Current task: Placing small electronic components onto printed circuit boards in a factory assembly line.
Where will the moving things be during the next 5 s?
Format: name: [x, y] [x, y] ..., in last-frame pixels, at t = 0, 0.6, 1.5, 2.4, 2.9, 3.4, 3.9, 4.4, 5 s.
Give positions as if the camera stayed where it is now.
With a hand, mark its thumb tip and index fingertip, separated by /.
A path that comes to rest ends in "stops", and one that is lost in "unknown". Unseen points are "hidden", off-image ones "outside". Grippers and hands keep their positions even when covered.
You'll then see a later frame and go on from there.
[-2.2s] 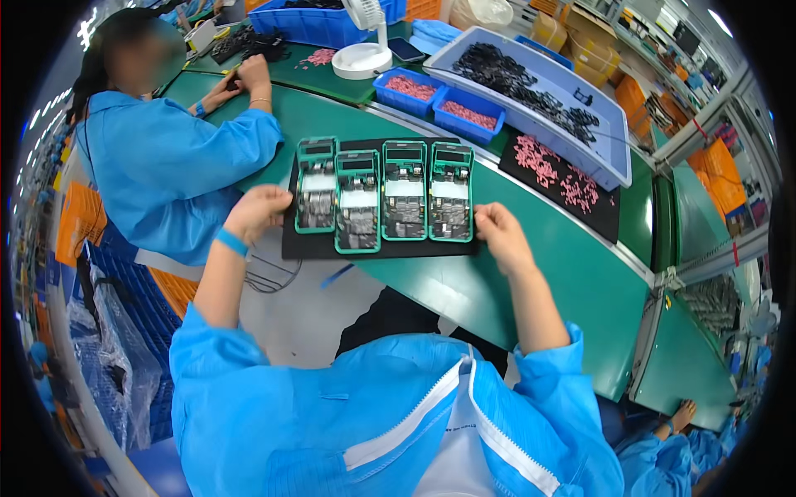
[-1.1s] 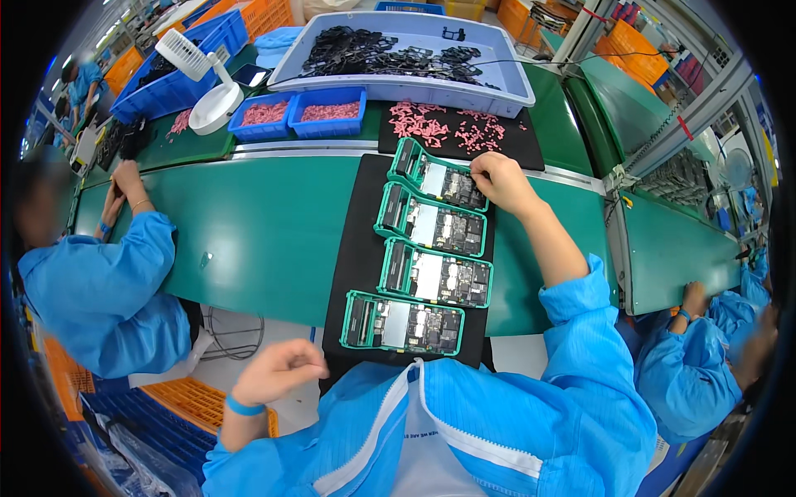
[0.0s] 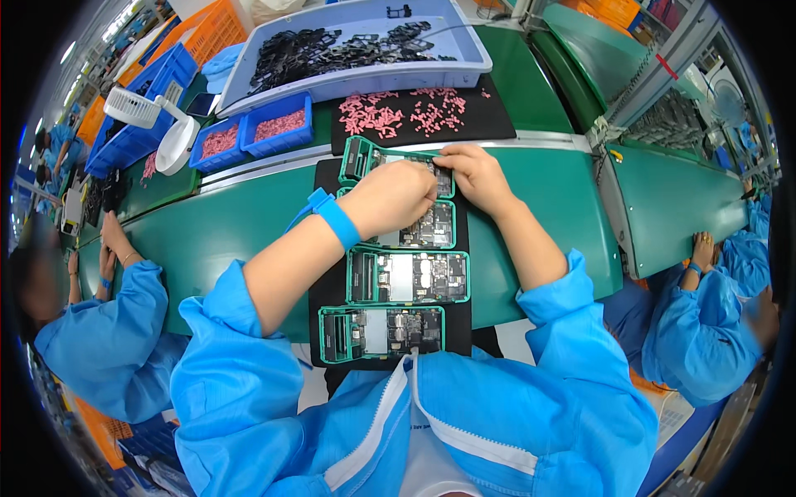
left hand: [426, 202]/[423, 199] [437, 199]/[431, 200] [425, 217]/[424, 214] [317, 189]/[311, 182] [351, 143]/[343, 133] [422, 119]/[421, 118] [420, 129]/[420, 128] [444, 252]/[439, 249] [446, 270]/[443, 267]
right hand: [454, 169]/[440, 162] [465, 167]/[448, 157] [468, 142]/[459, 134] [474, 129]/[473, 124] [480, 143]/[482, 144] [478, 164]/[481, 164] [475, 177]/[477, 176] [474, 183]/[474, 182] [481, 226]/[482, 224]

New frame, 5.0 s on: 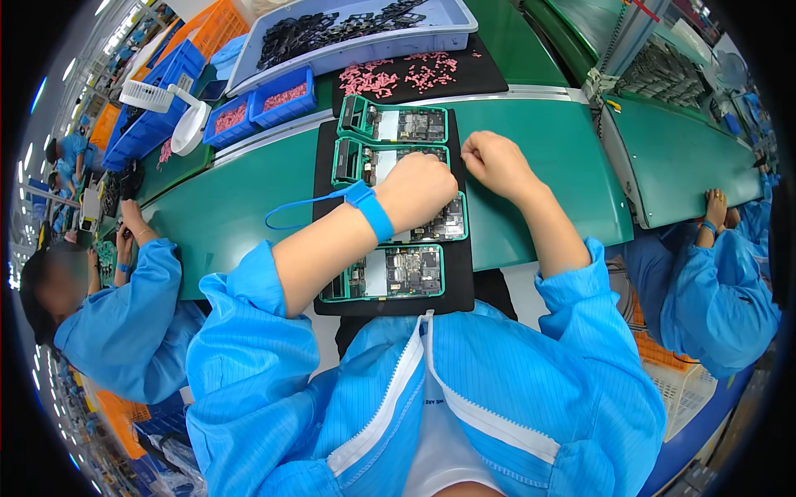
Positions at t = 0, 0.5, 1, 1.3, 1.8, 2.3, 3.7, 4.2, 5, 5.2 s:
left hand: [434, 196]/[431, 193] [432, 217]/[428, 215] [415, 214]/[417, 211] [410, 217]/[416, 216] [399, 185]/[396, 182] [365, 87]/[368, 84] [415, 121]/[413, 121] [416, 122]/[416, 120] [408, 133]/[413, 131] [405, 137]/[413, 134]
right hand: [468, 155]/[469, 154] [464, 186]/[467, 184] [414, 259]/[416, 255] [410, 267]/[411, 263] [414, 262]/[403, 252] [401, 80]/[399, 76] [453, 129]/[456, 126] [458, 131]/[462, 130] [450, 135]/[452, 134] [432, 158]/[433, 155]

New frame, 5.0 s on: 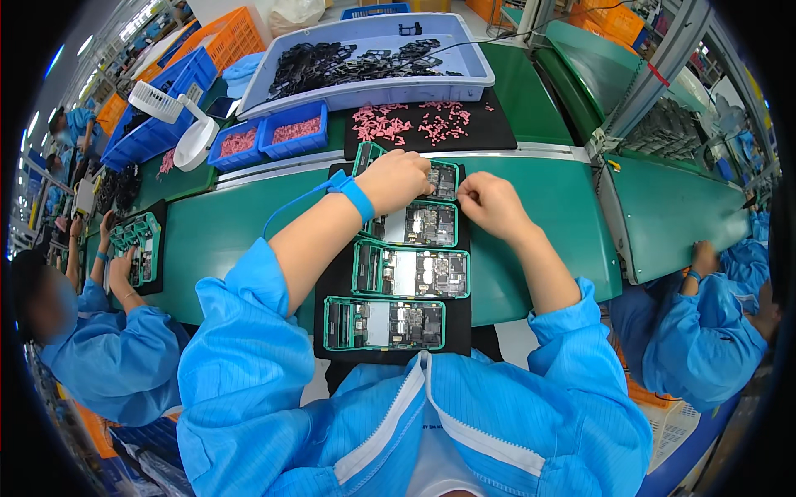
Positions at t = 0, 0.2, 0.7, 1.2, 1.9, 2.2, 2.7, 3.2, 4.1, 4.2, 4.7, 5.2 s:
black tray with four green phone housings: [398, 248] [398, 248] [398, 248] [398, 248] [398, 251] [400, 251] [571, 224] [614, 226] [665, 262] stops
left hand: [423, 192]/[427, 190] [420, 197]/[428, 194] [347, 191]/[350, 185] [305, 226]/[307, 218] [301, 217]/[304, 212] [305, 215]/[308, 211] [313, 207]/[316, 204] [366, 149]/[367, 144] [443, 144]/[444, 143] [480, 172]/[478, 171] [450, 343]/[448, 339] [357, 360]/[356, 358]
right hand: [464, 198]/[465, 197] [446, 221]/[447, 218] [431, 237]/[434, 236] [432, 242]/[425, 238] [433, 171]/[451, 177] [446, 175]/[452, 167] [646, 226]/[654, 226] [668, 233]/[673, 243] [485, 135]/[489, 137] [524, 161]/[528, 162] [552, 266]/[562, 261] [482, 225]/[491, 221]

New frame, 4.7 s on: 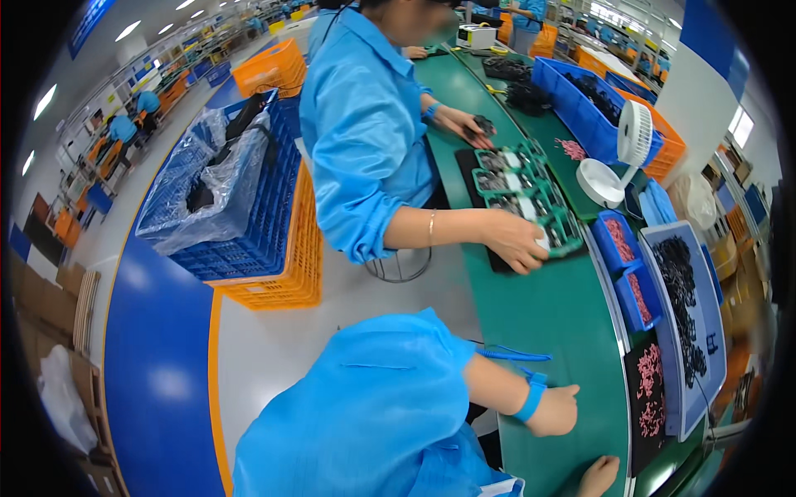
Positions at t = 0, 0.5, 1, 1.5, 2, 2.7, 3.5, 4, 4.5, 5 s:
black tray with four green phone housings: [520, 201] [520, 201] [520, 201] [475, 184] [523, 285] [534, 331] [557, 340] stops
left hand: [543, 427]/[543, 423] [520, 373]/[518, 371] [468, 135]/[465, 134] [453, 135]/[451, 135] [465, 230]/[463, 232] [484, 379]/[482, 378] [536, 327]/[537, 324] [660, 307]/[661, 302] [625, 342]/[624, 340] [625, 349]/[624, 346]
right hand: [603, 456]/[606, 460] [614, 394]/[618, 398] [617, 386]/[619, 389] [618, 389]/[619, 391] [617, 396]/[618, 398] [631, 345]/[631, 345] [635, 327]/[637, 323] [635, 335]/[634, 329] [647, 347]/[649, 340] [650, 347]/[653, 339]

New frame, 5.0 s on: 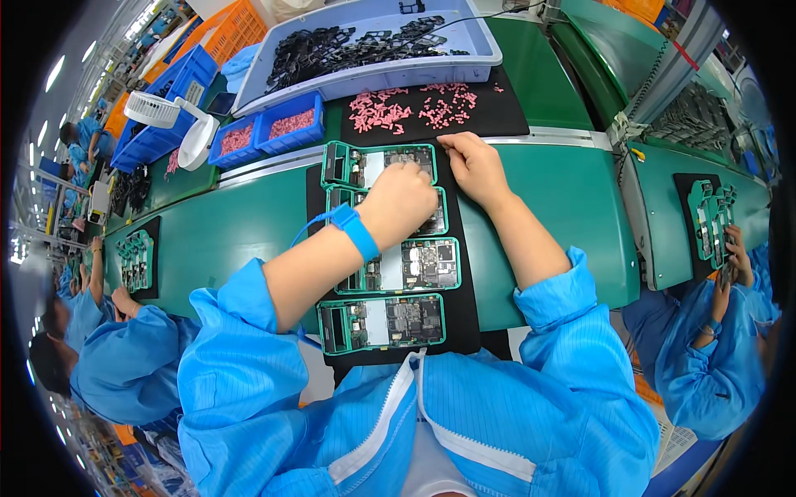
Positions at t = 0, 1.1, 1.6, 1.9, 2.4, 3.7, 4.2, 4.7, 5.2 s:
left hand: [416, 202]/[412, 202] [406, 119]/[402, 114] [424, 117]/[418, 116] [424, 170]/[422, 168] [425, 259]/[422, 257] [393, 280]/[397, 274] [361, 142]/[364, 139] [370, 131]/[369, 129] [391, 168]/[388, 166]
right hand: [451, 148]/[443, 140] [449, 154]/[453, 153] [458, 188]/[462, 185] [465, 197]/[463, 194] [458, 206]/[459, 204] [412, 339]/[410, 331] [406, 283]/[397, 277] [396, 130]/[400, 127] [414, 128]/[421, 128]

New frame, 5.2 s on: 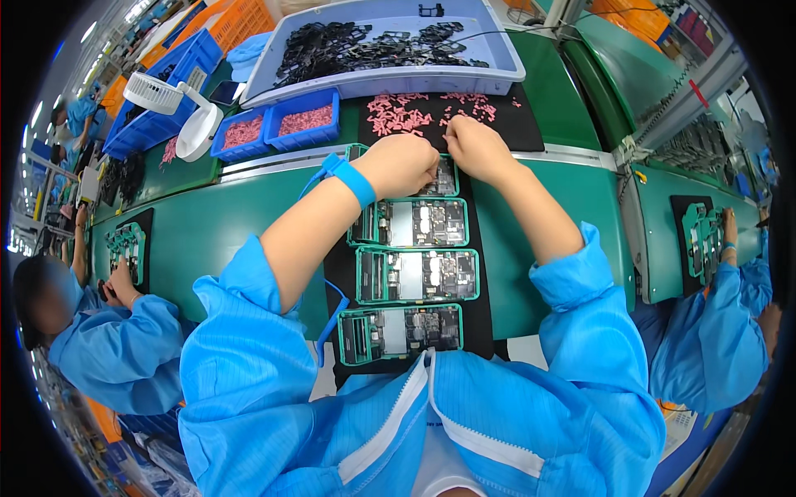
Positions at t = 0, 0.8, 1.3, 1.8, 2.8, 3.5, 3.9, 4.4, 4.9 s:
black tray with four green phone housings: [408, 251] [408, 251] [408, 251] [408, 251] [408, 251] [411, 252] [492, 255] [624, 249] [623, 275]
left hand: [426, 177]/[422, 175] [427, 189]/[428, 186] [419, 197]/[434, 195] [419, 209]/[427, 202] [395, 209]/[412, 193] [333, 292]/[326, 260] [335, 291]/[328, 257] [350, 296]/[343, 261] [272, 262]/[256, 235]
right hand: [448, 138]/[453, 139] [484, 225]/[485, 222] [461, 233]/[463, 230] [447, 244]/[447, 245] [464, 260]/[437, 256] [451, 187]/[464, 179] [580, 239]/[589, 227] [676, 273]/[678, 274] [635, 264]/[643, 245]

